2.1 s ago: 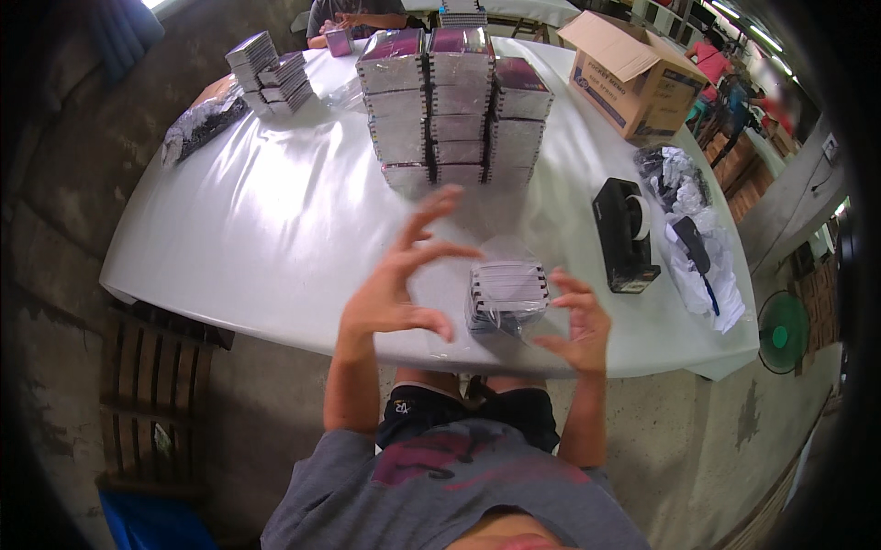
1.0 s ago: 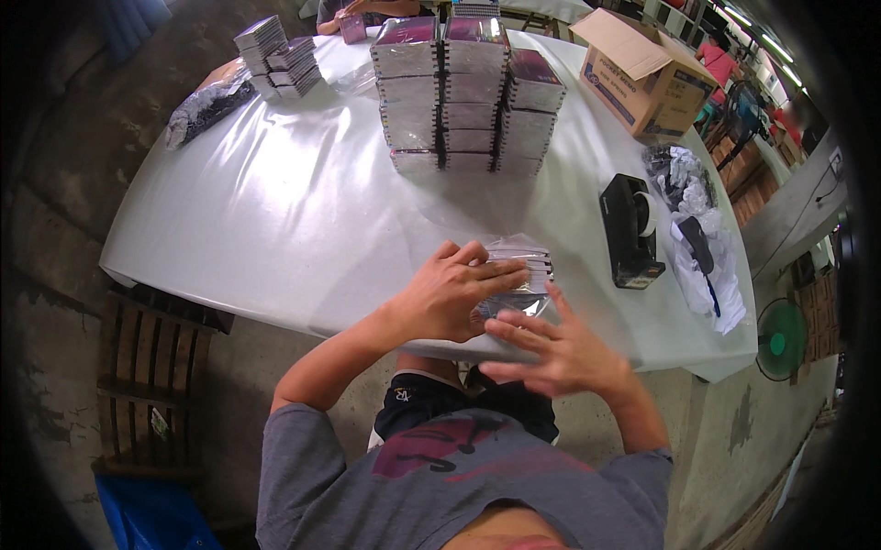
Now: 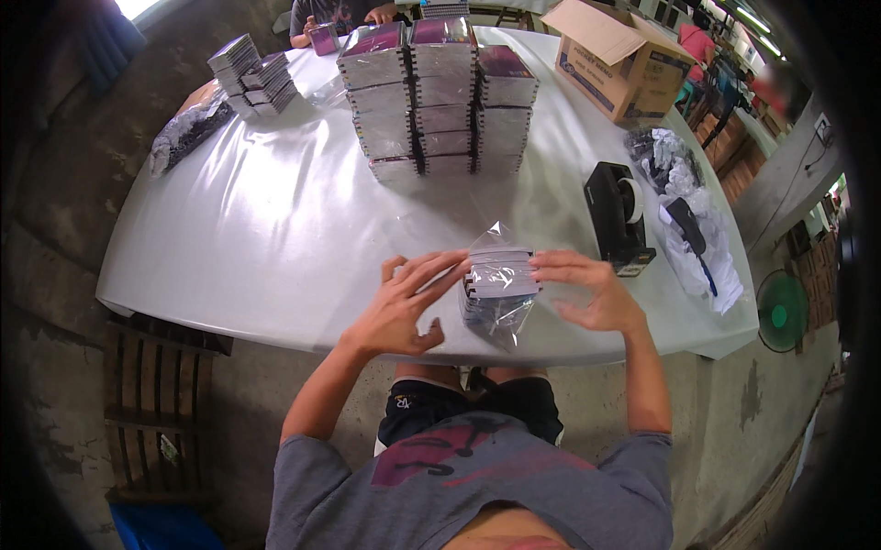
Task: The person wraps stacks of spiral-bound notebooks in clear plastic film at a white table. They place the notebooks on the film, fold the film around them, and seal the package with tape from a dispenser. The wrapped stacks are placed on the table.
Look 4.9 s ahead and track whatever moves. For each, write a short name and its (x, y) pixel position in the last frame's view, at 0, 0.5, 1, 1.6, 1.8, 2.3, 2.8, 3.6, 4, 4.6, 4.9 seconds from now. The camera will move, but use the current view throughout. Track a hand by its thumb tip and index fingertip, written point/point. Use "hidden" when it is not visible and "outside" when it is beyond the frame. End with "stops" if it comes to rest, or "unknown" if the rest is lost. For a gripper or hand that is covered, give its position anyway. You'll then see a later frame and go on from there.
left hand: (430, 328)/(469, 266) (433, 323)/(487, 277) (457, 318)/(512, 277) (452, 317)/(509, 277) (448, 322)/(513, 282) (451, 330)/(516, 285) stops
right hand: (561, 301)/(538, 274) (545, 322)/(506, 295) (537, 264)/(518, 244) (570, 192)/(565, 180) (638, 220)/(640, 211) (647, 236)/(641, 245) (661, 248)/(655, 250) (557, 259)/(552, 209) (511, 264)/(510, 186) (515, 297)/(497, 291) (579, 266)/(582, 226)

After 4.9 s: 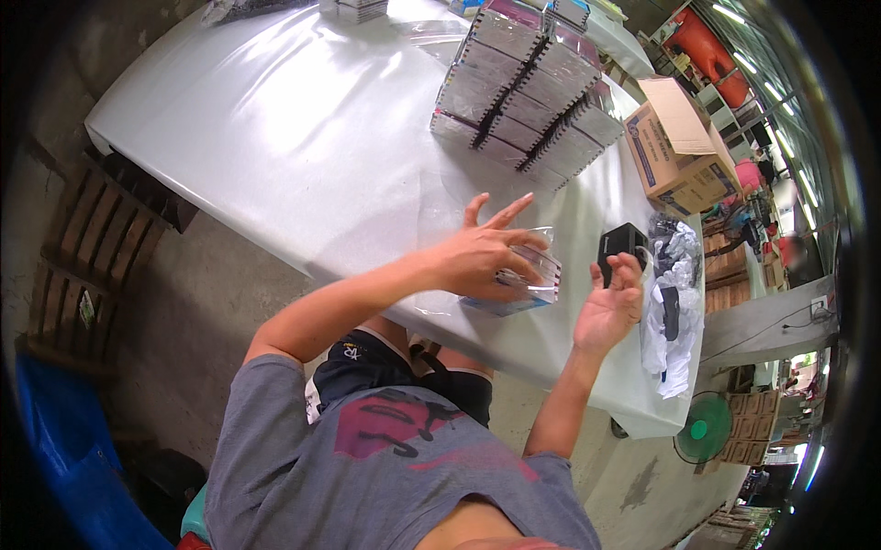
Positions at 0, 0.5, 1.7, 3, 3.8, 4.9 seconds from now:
left hand: (506, 301)/(540, 287) (524, 305)/(520, 265) (534, 275)/(525, 204) (535, 250)/(524, 245) (528, 264)/(520, 254) (530, 260)/(528, 253)
right hand: (599, 299)/(611, 268) (535, 296)/(545, 281) (549, 267)/(564, 240) (527, 268)/(532, 252) (534, 254)/(538, 256) (537, 264)/(539, 262)

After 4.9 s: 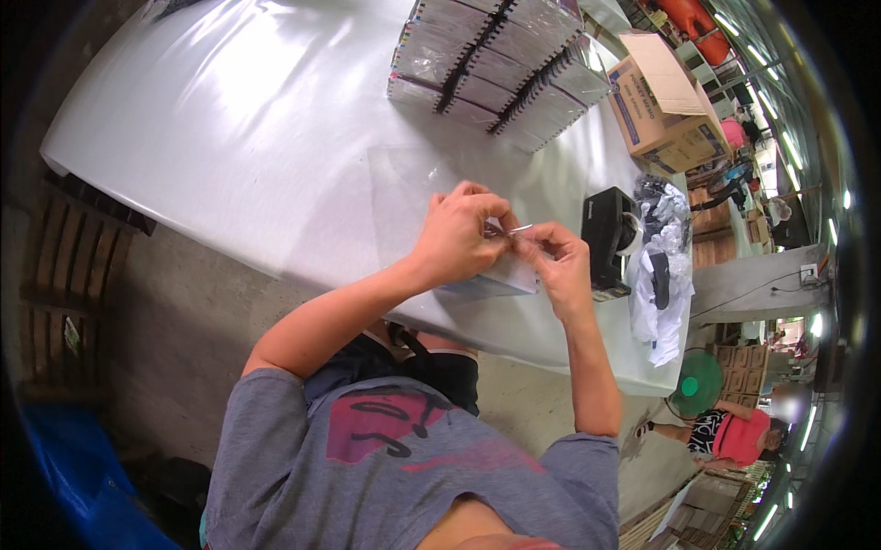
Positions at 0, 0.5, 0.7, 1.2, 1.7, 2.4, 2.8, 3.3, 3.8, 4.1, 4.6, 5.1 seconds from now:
small bundle of spiral notebooks in clear plastic film: (490, 265) (497, 267) (500, 267) (502, 267) (501, 265) (502, 266) (505, 266) (501, 266) (500, 268) (498, 266) (485, 252) (518, 298)
left hand: (507, 239)/(505, 230) (492, 275)/(532, 188) (482, 277)/(515, 250) (469, 277)/(504, 268) (463, 275)/(500, 265) (476, 281)/(514, 252) (484, 282)/(509, 240) (469, 284)/(511, 261) (461, 308)/(510, 250) (473, 309)/(512, 245) (448, 221)/(457, 208) (479, 244)/(498, 184)
right hand: (516, 242)/(519, 239) (529, 267)/(525, 252) (539, 307)/(519, 285) (627, 274)/(620, 277) (631, 296)/(625, 296) (616, 309)/(601, 308) (519, 273)/(486, 284) (506, 276)/(482, 281) (493, 279)/(471, 297) (467, 283)/(461, 304) (495, 289)/(551, 244) (513, 329)/(562, 260)

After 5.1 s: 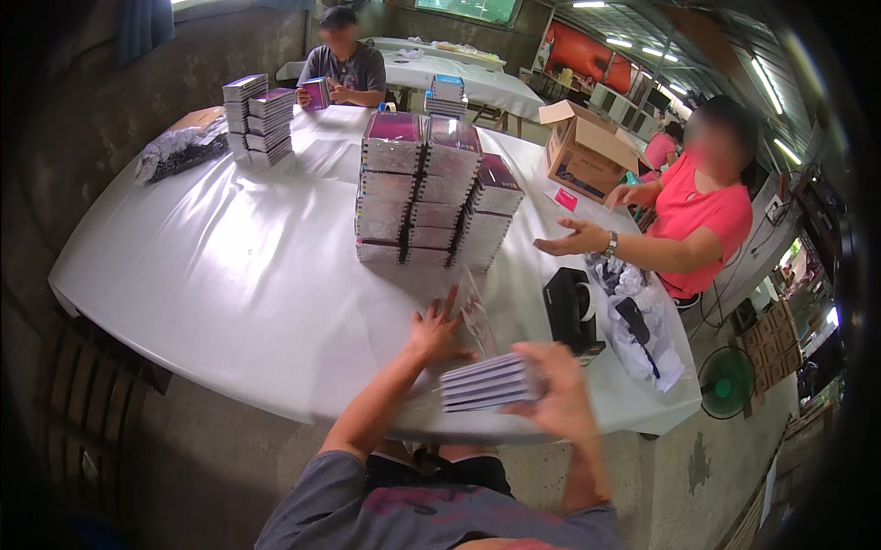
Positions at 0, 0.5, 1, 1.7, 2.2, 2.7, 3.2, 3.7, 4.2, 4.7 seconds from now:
small bundle of spiral notebooks in clear plastic film: (489, 382) (536, 128) (506, 149) hidden hidden hidden hidden hidden hidden hidden
left hand: (467, 360)/(468, 307) (476, 383)/(494, 328) (480, 383)/(505, 336) (472, 388)/(474, 340) (335, 258)/(344, 275) (300, 261)/(304, 256) (299, 257)/(305, 249) (300, 259)/(307, 249) (303, 259)/(311, 251) (311, 217)/(320, 227)
right hand: (500, 409)/(516, 345) (526, 153)/(551, 117) (489, 197)/(517, 168) (470, 343)/(476, 322) (464, 344)/(473, 323) (467, 341)/(479, 320) (467, 344)/(479, 322) (431, 318)/(443, 322) (429, 316)/(437, 322) (427, 316)/(434, 322)

